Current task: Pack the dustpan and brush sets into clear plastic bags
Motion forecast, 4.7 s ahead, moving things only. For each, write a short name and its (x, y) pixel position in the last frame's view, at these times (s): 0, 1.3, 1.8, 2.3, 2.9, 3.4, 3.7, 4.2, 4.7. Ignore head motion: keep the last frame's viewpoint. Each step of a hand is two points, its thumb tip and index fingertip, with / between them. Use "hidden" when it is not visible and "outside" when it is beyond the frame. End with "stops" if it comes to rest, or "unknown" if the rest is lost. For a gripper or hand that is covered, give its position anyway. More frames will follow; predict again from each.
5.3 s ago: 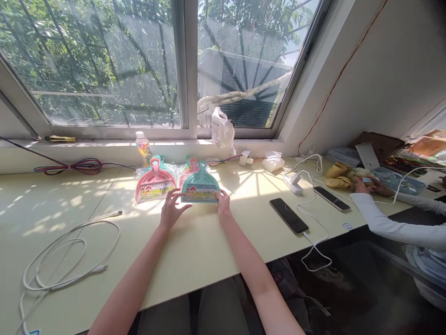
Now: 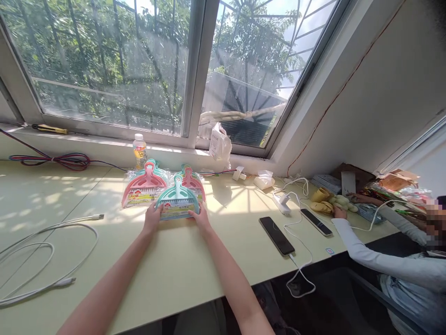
teal dustpan and brush set: (177, 199) (229, 191) (237, 194) stops
pink dustpan and brush set: (193, 183) (193, 183) (192, 193) (184, 204) (176, 201) (184, 207) (186, 202) (194, 198) (196, 199)
clear plastic bag: (194, 183) (194, 183) (193, 192) (184, 203) (176, 201) (184, 206) (187, 202) (194, 197) (197, 198)
colorful paper label card: hidden (186, 197) (193, 201) (185, 214) (180, 209) (187, 215) (191, 210) (195, 207) (199, 206)
left hand: (164, 202)/(164, 204) (147, 203)/(154, 200) (155, 205)/(162, 204) unknown
right hand: (188, 210)/(192, 201) (232, 190)/(234, 187) (209, 195)/(209, 199) (205, 200)/(202, 202) (189, 210)/(188, 215) (193, 208)/(199, 205) (196, 207)/(201, 203) (202, 206)/(207, 203) (204, 205)/(210, 203)

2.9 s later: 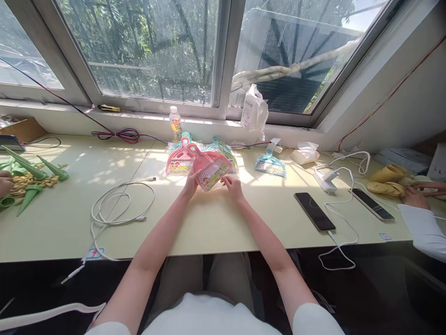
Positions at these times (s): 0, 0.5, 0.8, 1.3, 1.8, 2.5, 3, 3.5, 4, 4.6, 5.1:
pink dustpan and brush set: (209, 168) (216, 174) (219, 170) (226, 166) (228, 167) (231, 167) (228, 168) (228, 169) (227, 170) (224, 173) (224, 176)
clear plastic bag: (209, 168) (216, 174) (219, 170) (226, 166) (228, 167) (229, 167) (226, 167) (226, 168) (224, 169) (211, 169) (182, 159)
colorful paper label card: (214, 175) (221, 180) (224, 176) (228, 174) (231, 173) (233, 174) (231, 175) (230, 176) (231, 176) (230, 177) (234, 179)
left hand: (203, 169)/(204, 161) (197, 164)/(203, 165) (199, 165)/(206, 167) (219, 188)/(220, 185) (220, 187)/(219, 190) (213, 180)/(214, 183) (215, 179)/(213, 185) (215, 179)/(214, 182) (215, 178)/(213, 179) (200, 166)/(201, 167) (171, 165)/(167, 161)
right hand: (221, 177)/(220, 182) (225, 176)/(230, 173) (227, 175)/(232, 172) (233, 175)/(238, 172) (235, 174)/(240, 172) (238, 174)/(241, 171) (235, 174)/(240, 172) (236, 175)/(241, 174) (235, 175)/(239, 173) (235, 174)/(235, 169) (238, 175)/(236, 170)

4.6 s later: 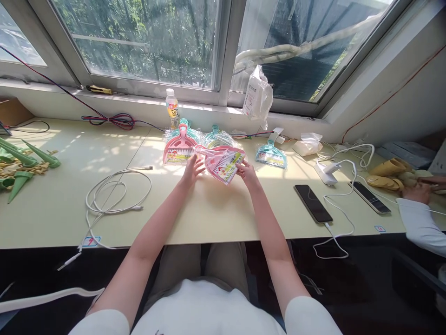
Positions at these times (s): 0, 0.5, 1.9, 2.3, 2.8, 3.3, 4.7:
pink dustpan and brush set: (223, 163) (223, 166) hidden (225, 181) (236, 181) (238, 188) (242, 196)
clear plastic bag: (210, 159) (180, 147) (160, 175) stops
colorful paper label card: (230, 167) (234, 170) (288, 186) stops
left hand: (199, 155)/(200, 157) (168, 153)/(164, 149) unknown
right hand: (235, 164)/(235, 160) (238, 166)/(236, 160) (247, 164)/(248, 161) (222, 171)/(225, 170) (231, 174)/(233, 173) (236, 176)/(241, 179) (241, 186)/(244, 185)

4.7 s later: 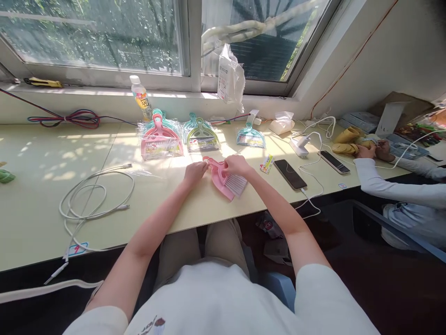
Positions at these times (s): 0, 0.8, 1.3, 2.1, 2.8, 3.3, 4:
pink dustpan and brush set: (227, 180) (223, 175) (223, 173) (210, 160) (206, 156) (204, 156) (201, 149)
colorful paper label card: (267, 164) (267, 164) (267, 164) (267, 164) (225, 196) (243, 143) (207, 154)
left hand: (208, 165)/(207, 171) (200, 166)/(208, 163) (198, 166)/(207, 165) (207, 161)/(207, 152) (200, 152)/(197, 147) (200, 157)/(196, 149) (201, 159)/(193, 145)
right hand: (225, 170)/(228, 169) (216, 167)/(215, 169) (218, 167)/(215, 169) (233, 150)/(230, 150) (227, 219)/(220, 209) (255, 143)/(250, 135) (202, 163)/(200, 154)

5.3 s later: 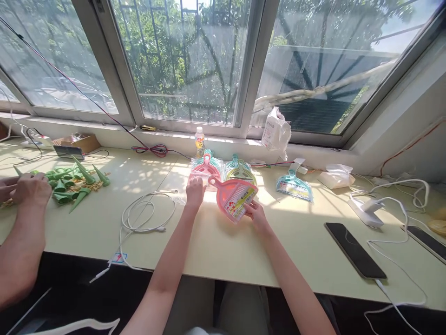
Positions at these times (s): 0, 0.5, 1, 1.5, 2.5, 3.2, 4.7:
pink dustpan and brush set: (234, 197) (235, 201) (235, 201) (233, 201) (241, 192) (247, 190) (249, 188)
clear plastic bag: (194, 189) (196, 201) (205, 194) (214, 197) (235, 188) (245, 187) (249, 188)
colorful paper label card: (241, 203) (241, 205) (242, 204) (239, 205) (246, 199) (252, 198) (253, 199)
left hand: (207, 188)/(204, 187) (208, 197)/(204, 197) (210, 184)/(210, 187) (219, 189)/(219, 191) unknown
right hand: (243, 204)/(243, 200) (243, 205)/(243, 201) (244, 204)/(244, 200) (241, 205)/(239, 202) (248, 201)/(249, 198) (251, 200)/(256, 196) (253, 200)/(258, 196)

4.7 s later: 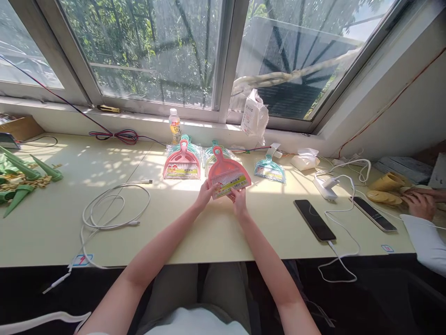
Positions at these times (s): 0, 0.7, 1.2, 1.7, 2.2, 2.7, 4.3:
left hand: (220, 182)/(220, 178) (227, 190)/(226, 178) (226, 191)/(225, 174) (228, 195)/(234, 192) (227, 191)/(230, 185) (220, 188)/(222, 180) unknown
right hand: (231, 186)/(236, 182) (239, 185)/(240, 185) (244, 182)/(239, 184) (239, 184)/(240, 185) (239, 186)/(241, 185) (236, 184)/(234, 185) (238, 187)/(242, 182)

